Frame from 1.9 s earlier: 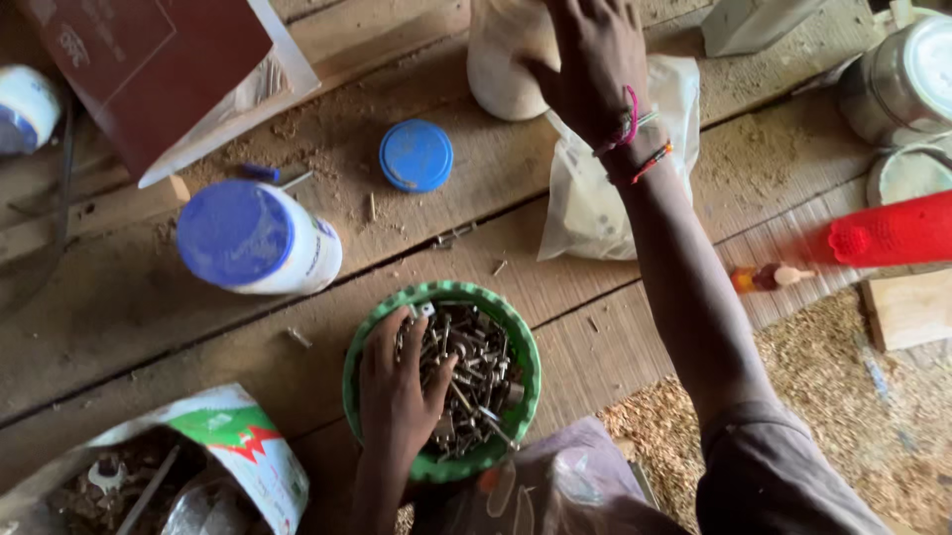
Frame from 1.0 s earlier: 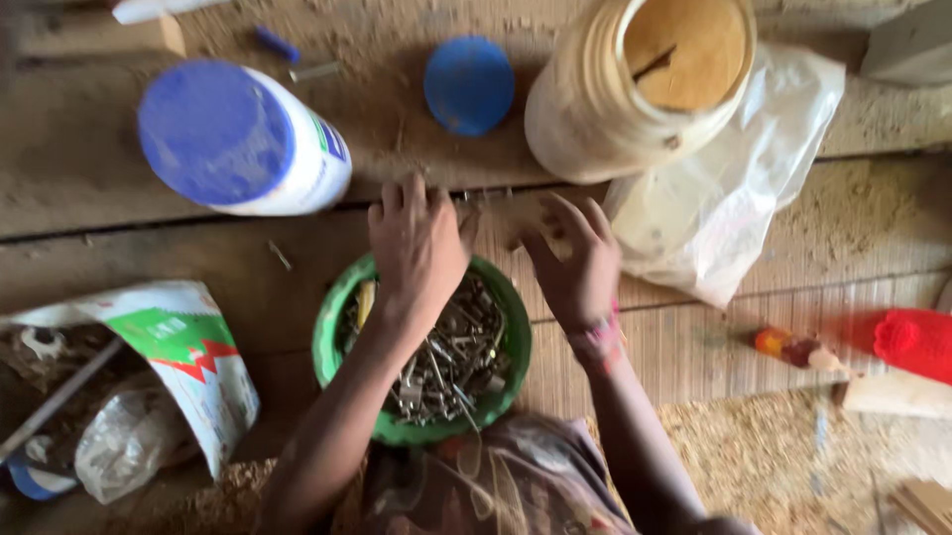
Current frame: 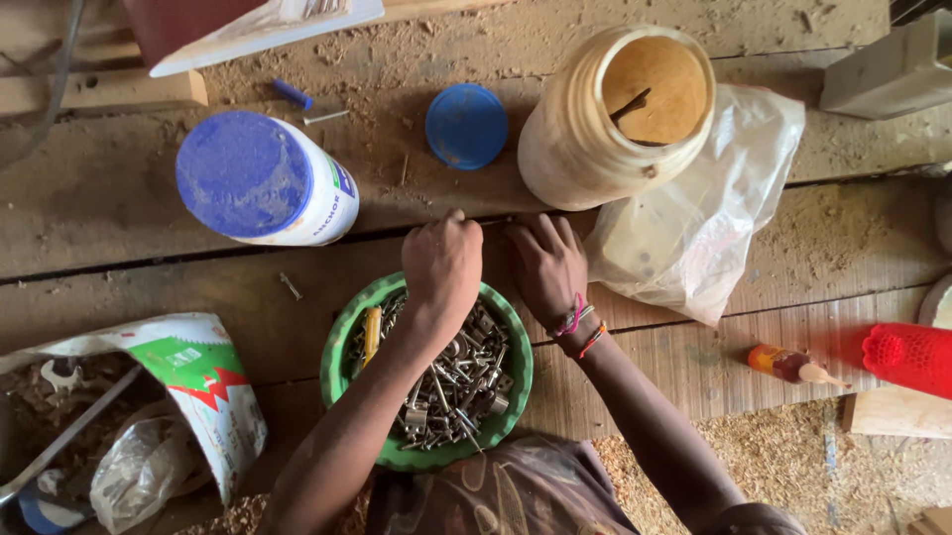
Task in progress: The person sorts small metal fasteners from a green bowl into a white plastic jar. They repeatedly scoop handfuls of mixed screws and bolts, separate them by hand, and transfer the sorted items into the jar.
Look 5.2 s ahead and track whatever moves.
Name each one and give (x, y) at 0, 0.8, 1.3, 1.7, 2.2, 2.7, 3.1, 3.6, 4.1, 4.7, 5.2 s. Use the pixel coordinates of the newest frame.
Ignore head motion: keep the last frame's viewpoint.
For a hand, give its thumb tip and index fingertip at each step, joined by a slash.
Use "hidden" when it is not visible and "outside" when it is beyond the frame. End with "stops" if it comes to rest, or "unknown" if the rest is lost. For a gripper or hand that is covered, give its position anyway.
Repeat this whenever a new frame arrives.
short metal screw: (290, 285) (290, 285) (290, 285) (300, 301) (316, 325) (337, 357) (626, 86) hidden hidden hidden hidden
long silver screw: (326, 117) (326, 117) (326, 117) (326, 117) (326, 117) (326, 117) (326, 117) (326, 117) (403, 187) (543, 315) (597, 204)
few small screws: hidden (511, 248) (585, 148) hidden hidden hidden hidden hidden hidden hidden hidden
left hand: (460, 234)/(458, 241) (515, 289)/(511, 277) (599, 173)/(596, 165) (319, 314)/(300, 305) (282, 284)/(250, 293) (344, 417)/(331, 391) (672, 131)/(624, 90) (389, 388)/(371, 363) (387, 403)/(366, 377) (387, 397)/(368, 370) (380, 391)/(355, 368)
right hand: (508, 246)/(507, 227) (580, 307)/(582, 291) (760, 175)/(760, 169) (517, 308)/(509, 287) (632, 310)/(636, 305) (907, 306)/(919, 271) (889, 361)/(903, 341) (439, 432)/(435, 376) (325, 140)/(312, 109) (566, 348)/(550, 336) (583, 215)/(587, 181)

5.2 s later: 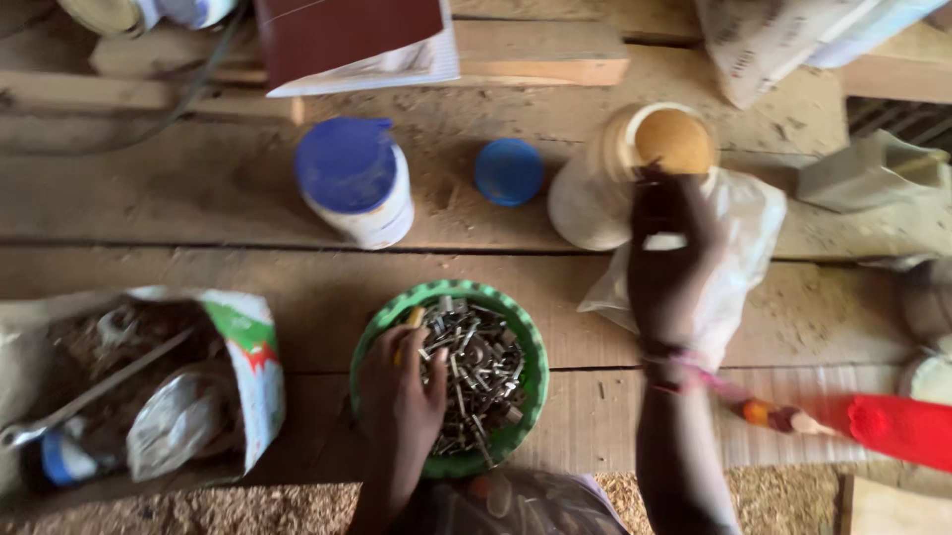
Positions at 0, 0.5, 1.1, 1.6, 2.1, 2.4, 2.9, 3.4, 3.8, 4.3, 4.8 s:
green plastic bowl: (449, 377) (449, 377) (449, 377) (449, 377) (471, 358) (543, 310) (550, 314) (543, 319) (547, 341) stops
thin dark metal rod: hidden hidden hidden hidden hidden (369, 375) (369, 375) (354, 348) (347, 345) (366, 363) (379, 365)
left hand: (443, 352)/(423, 329) (456, 373)/(429, 326) (475, 371)/(401, 309) (453, 344)/(413, 307) (395, 366)/(380, 363) (469, 314)/(451, 317) (364, 365)/(328, 355) (365, 378)/(335, 373) (351, 379)/(328, 371) (380, 381)/(345, 376) (400, 387)/(361, 391)
right hand: (641, 177)/(646, 149) (482, 200)/(468, 190) (715, 200)/(724, 188) (526, 333)/(518, 307) (560, 345)/(570, 348) (634, 300)/(641, 302) (514, 368)/(552, 272) (535, 375)/(541, 307) (469, 287)/(468, 270) (461, 280)/(463, 270) (466, 294)/(456, 283)

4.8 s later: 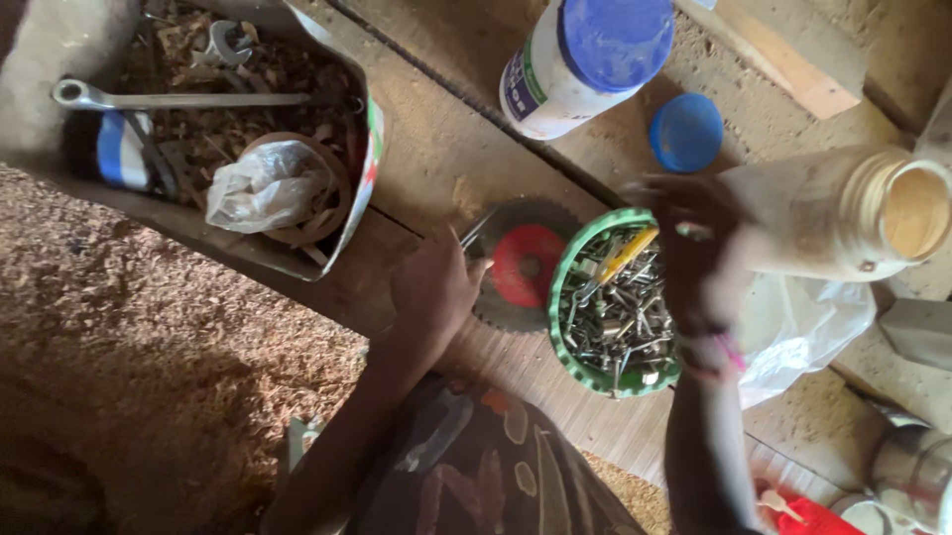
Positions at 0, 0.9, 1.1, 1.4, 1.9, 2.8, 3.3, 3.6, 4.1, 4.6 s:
small yellow-handled tool: (626, 256) (626, 256) (626, 256) (626, 256) (626, 256) (669, 230) (659, 204) (673, 207) outside hidden
left hand: (487, 262)/(446, 248) outside outside (839, 157)/(804, 161) (632, 271)/(609, 242) (654, 237)/(632, 232) (647, 222)/(630, 212) (654, 230)/(644, 216) outside outside
right hand: (656, 198)/(651, 182) outside/(935, 466) outside/(869, 519) (856, 454)/(835, 426) (707, 329)/(709, 310) (612, 341)/(682, 257) (629, 304)/(664, 245) (632, 304)/(660, 238) (627, 314)/(642, 252) (625, 297)/(646, 255)

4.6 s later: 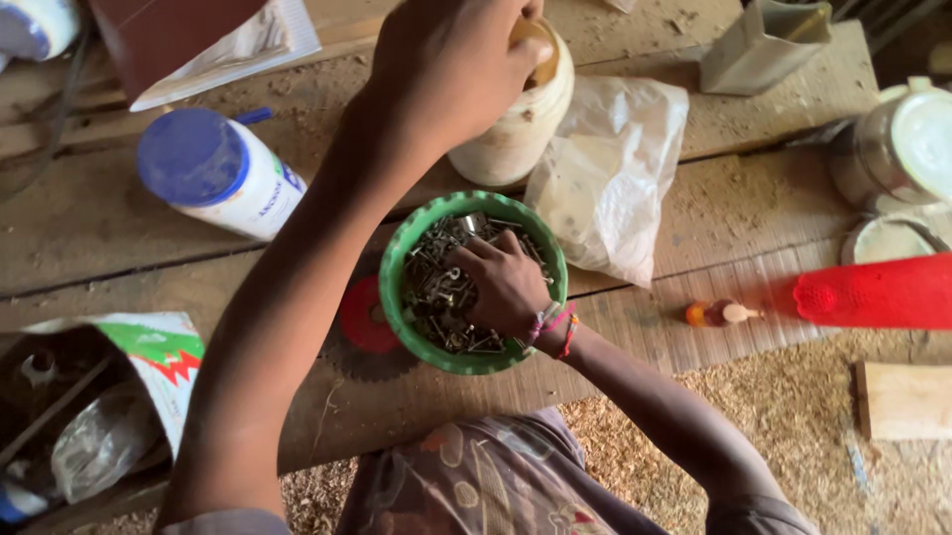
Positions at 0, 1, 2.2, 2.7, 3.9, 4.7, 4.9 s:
handful of screws and bolts: hidden (515, 250) (604, 187) (588, 39) (529, 6) (551, 31) (530, 37)
left hand: (539, 37)/(518, 11) (467, 253)/(479, 237) (405, 254)/(432, 243) (388, 261)/(410, 259) outside (454, 0)/(484, 0) (425, 69)/(448, 72)
right hand: (460, 307)/(449, 264) (512, 271)/(499, 240) (686, 133)/(617, 131) outside/(613, 8) outside (587, 11)/outside outside

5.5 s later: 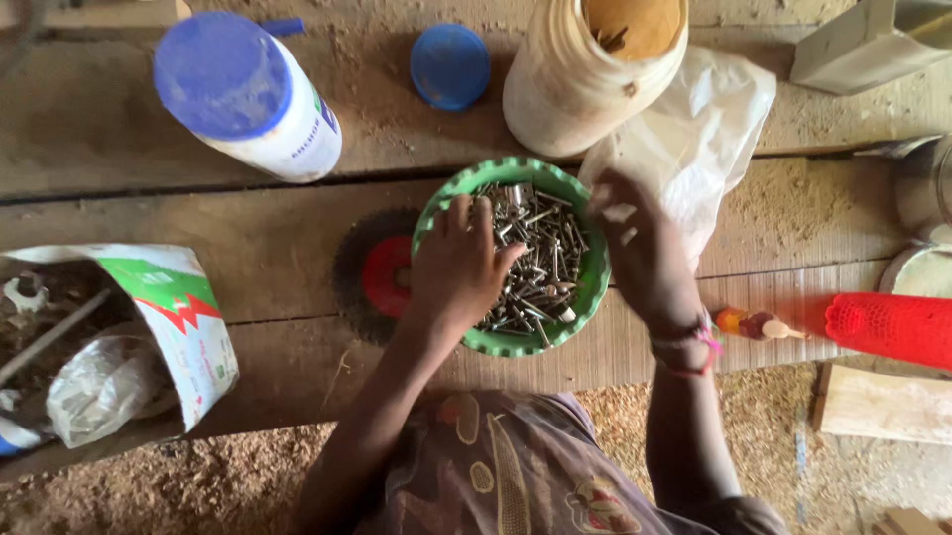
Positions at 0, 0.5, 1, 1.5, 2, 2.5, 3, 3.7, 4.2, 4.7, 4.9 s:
handful of screws and bolts: hidden hidden hidden hidden (494, 255) (537, 234) (540, 252) (570, 271) (598, 235) (747, 17) (713, 5)
left hand: (522, 239)/(482, 198) (515, 265)/(465, 246) (507, 343)/(485, 230) (501, 325)/(489, 251) (486, 270)/(477, 236) (553, 261)/(531, 227) (608, 298)/(581, 232) (387, 216)/(408, 202) (454, 265)/(467, 220) outside outside
right hand: (591, 205)/(601, 171) (563, 319)/(539, 244) (531, 314)/(526, 258) (537, 329)/(504, 284) (502, 302)/(500, 237) (578, 227)/(545, 208) (596, 248)/(551, 219) (589, 234)/(552, 226) (633, 209)/(591, 181) outside outside

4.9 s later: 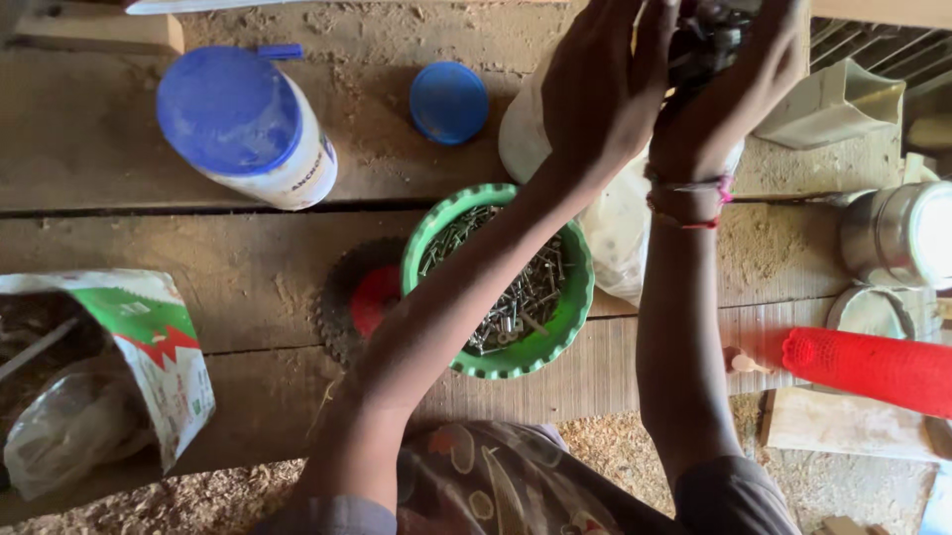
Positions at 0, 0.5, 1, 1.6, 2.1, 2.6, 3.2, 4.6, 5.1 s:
handful of screws and bolts: (705, 42) (667, 55) (678, 39) (647, 73) (624, 98) (624, 98) (624, 98) hidden hidden
left hand: (661, 9)/outside (635, 19)/(638, 17) (616, 1)/(629, 10) (622, 33)/(630, 25) (641, 85)/(651, 60) (626, 126)/(620, 103) (607, 132)/(608, 123) unknown
right hand: (783, 21)/outside (730, 35)/(732, 23) (696, 57)/(735, 18) (689, 80)/(641, 74) (716, 52)/(724, 15) outside outside (557, 58)/(570, 38) (575, 80)/(577, 57)

